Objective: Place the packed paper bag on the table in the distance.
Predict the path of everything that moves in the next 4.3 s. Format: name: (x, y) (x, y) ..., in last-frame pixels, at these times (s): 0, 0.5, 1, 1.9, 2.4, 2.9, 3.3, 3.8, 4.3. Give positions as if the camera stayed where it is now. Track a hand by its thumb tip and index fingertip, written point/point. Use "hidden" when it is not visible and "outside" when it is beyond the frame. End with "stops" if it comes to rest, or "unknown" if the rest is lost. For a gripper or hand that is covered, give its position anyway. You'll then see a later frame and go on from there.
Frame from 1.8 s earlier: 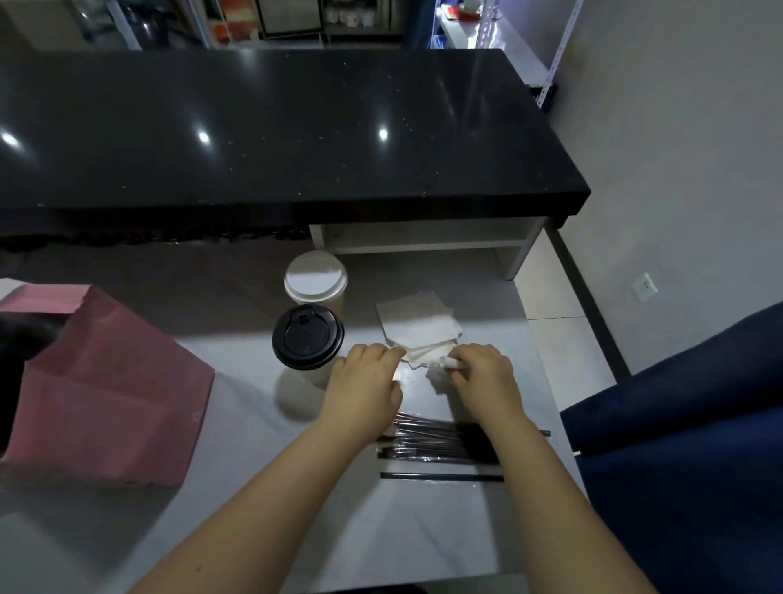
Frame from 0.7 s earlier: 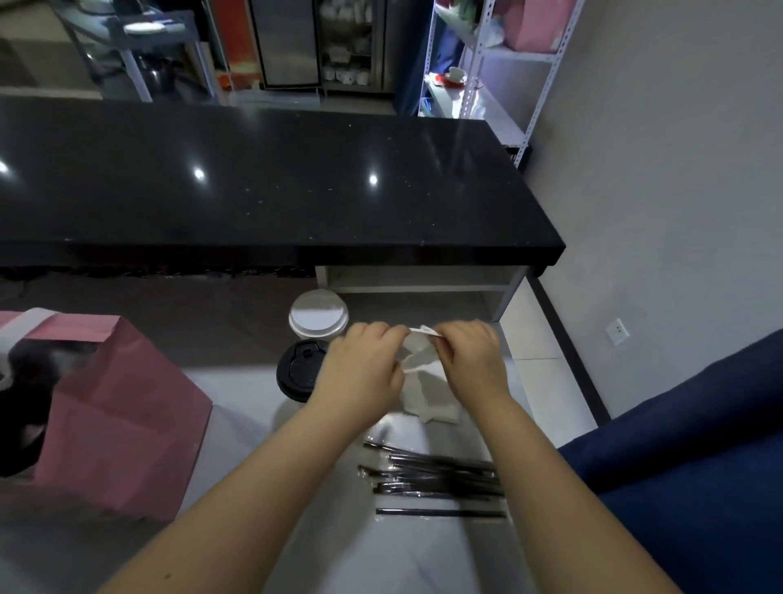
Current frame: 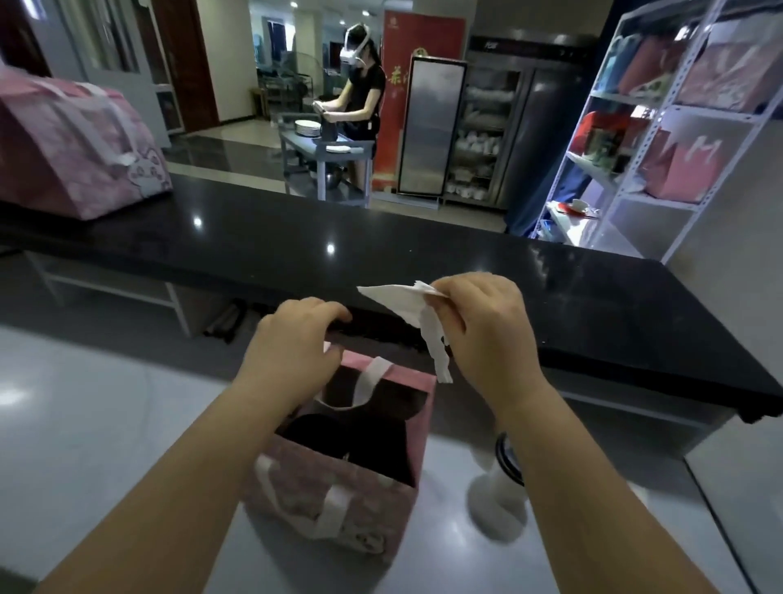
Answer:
white tissue: (414, 309) (295, 347) (315, 420) hidden hidden hidden hidden hidden hidden
pink cat-print paper bag: (345, 459) (333, 458) (334, 463) (340, 459) (329, 469) (329, 469) (322, 471) stops
left hand: (337, 346)/(347, 317) (295, 408)/(328, 342) (300, 429)/(322, 325) (245, 418)/(252, 407) (233, 415)/(243, 409) (244, 406)/(252, 386) (253, 401)/(246, 382) (256, 402)/(250, 390) (257, 399)/(252, 385)
right hand: (436, 298)/(437, 294) (325, 350)/(324, 344) (323, 444)/(322, 424) (389, 468)/(390, 451) (374, 457)/(375, 460) (381, 452)/(388, 424) (371, 446)/(354, 372) (325, 408)/(358, 403) (404, 400)/(411, 385)

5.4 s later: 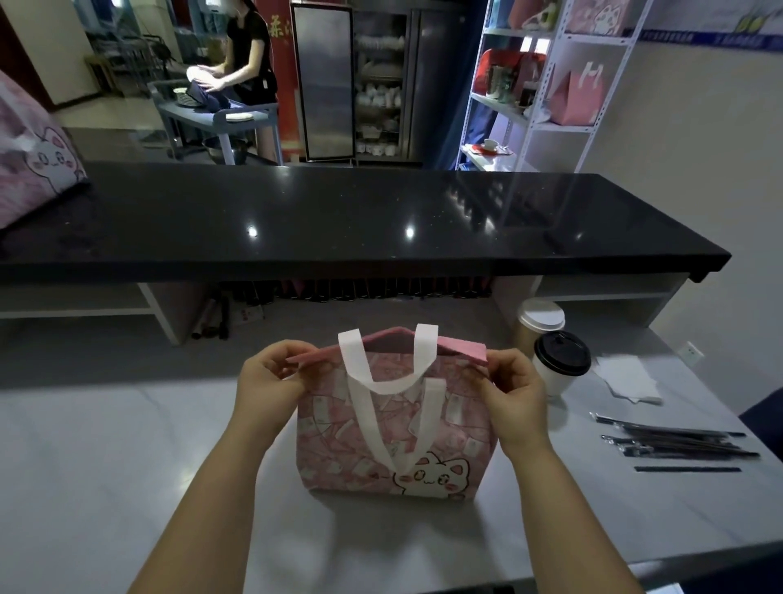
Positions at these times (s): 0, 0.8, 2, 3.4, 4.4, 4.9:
pink cat-print paper bag: (394, 420) (397, 418) (396, 416) (394, 363) (400, 363) (401, 366)
left hand: (324, 364)/(325, 354) (320, 364)/(323, 354) (346, 344)/(349, 322) (338, 332)/(327, 307) (388, 443)/(392, 421) (382, 436)/(384, 414)
right hand: (465, 372)/(477, 369) (470, 359)/(485, 360) (452, 341)/(444, 318) (462, 352)/(459, 347) (434, 410)/(452, 396) (438, 412)/(453, 406)

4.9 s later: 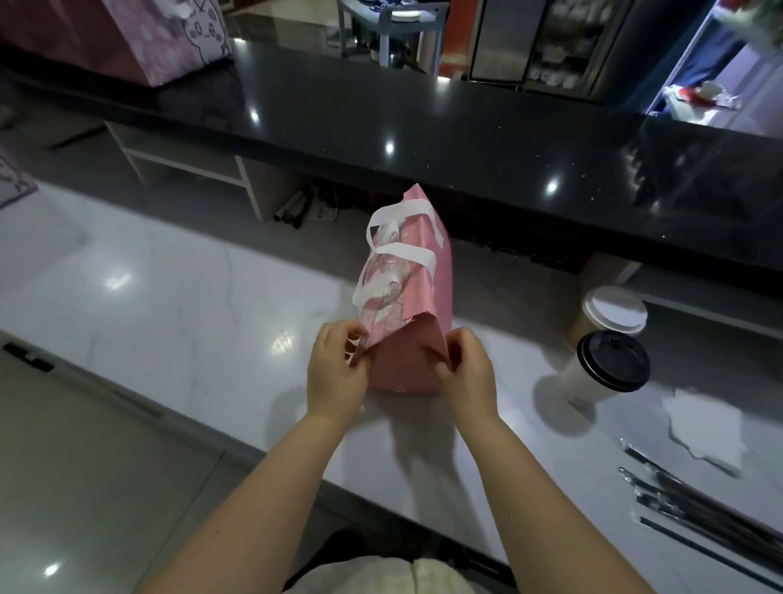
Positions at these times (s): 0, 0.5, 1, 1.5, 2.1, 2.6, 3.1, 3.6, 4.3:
pink cat-print paper bag: (406, 298) (404, 297) (398, 288) (412, 301) (369, 284) (82, 311) outside outside outside
left hand: (365, 352)/(367, 332) (350, 350)/(359, 337) (425, 371)/(418, 346) (332, 292)/(333, 277) (285, 309)/(288, 294) outside outside outside outside
right hand: (430, 356)/(445, 356) (433, 358)/(439, 354) (485, 321)/(490, 300) (470, 338)/(471, 331) (439, 319)/(439, 302) (184, 298)/(180, 288) outside outside outside

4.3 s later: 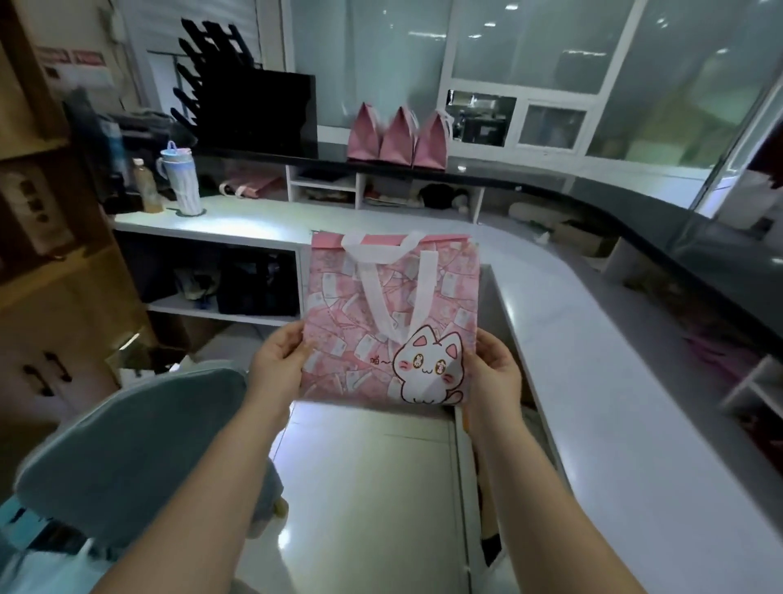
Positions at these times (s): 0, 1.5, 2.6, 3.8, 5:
pink cat-print paper bag: (389, 320) (424, 183) (430, 188) stops
left hand: (312, 340)/(315, 321) (395, 199)/(397, 194) (447, 175)/(450, 177) (410, 177)/(412, 172) (408, 195)/(407, 192)
right hand: (457, 346)/(463, 332) (446, 202)/(447, 198) (454, 188)/(455, 190) (450, 189)/(450, 184) (455, 197)/(463, 190)

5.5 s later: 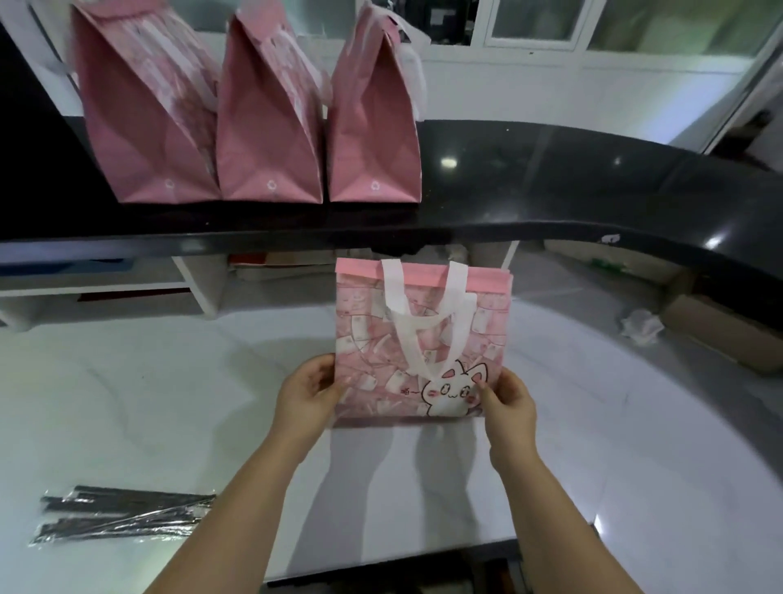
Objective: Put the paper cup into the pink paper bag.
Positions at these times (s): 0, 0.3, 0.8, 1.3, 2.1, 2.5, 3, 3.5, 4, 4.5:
pink cat-print paper bag: (420, 340) (506, 215) (527, 116) (523, 124) (482, 116) (456, 111) (457, 95) (457, 95) hidden hidden
left hand: (349, 380)/(348, 362) (421, 255)/(424, 227) (530, 168)/(537, 151) (481, 143)/(440, 111) (438, 172)/(439, 163) (414, 163)/(414, 158) (509, 111)/(521, 78) outside unknown
right hand: (478, 383)/(479, 371) (591, 269)/(614, 240) (524, 173)/(544, 152) (530, 180)/(546, 142) (501, 172)/(511, 153) (476, 167)/(483, 147) (558, 123)/(571, 91) outside unknown

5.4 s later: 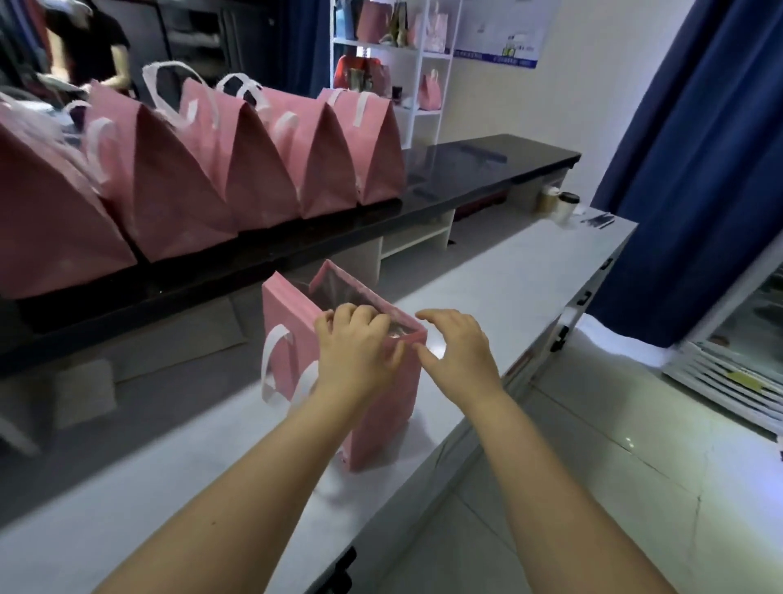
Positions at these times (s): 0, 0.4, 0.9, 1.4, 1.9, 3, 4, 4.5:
pink cat-print paper bag: (349, 365) (357, 363) (330, 368) (289, 360) (316, 367) (627, 280) (547, 215) (557, 223)
left hand: (399, 340)/(387, 329) (372, 358)/(375, 353) (303, 350)/(315, 346) (242, 375)/(213, 374) (277, 430)/(273, 418) (599, 277)/(607, 272) (555, 220)/(560, 211) (584, 222)/(583, 215)
right hand: (415, 342)/(416, 317) (403, 311)/(398, 295) (385, 309)/(383, 299) (354, 308)/(354, 276) (382, 356)/(380, 349) (698, 291)/(700, 282) (594, 211)/(593, 206) (597, 211)/(596, 205)

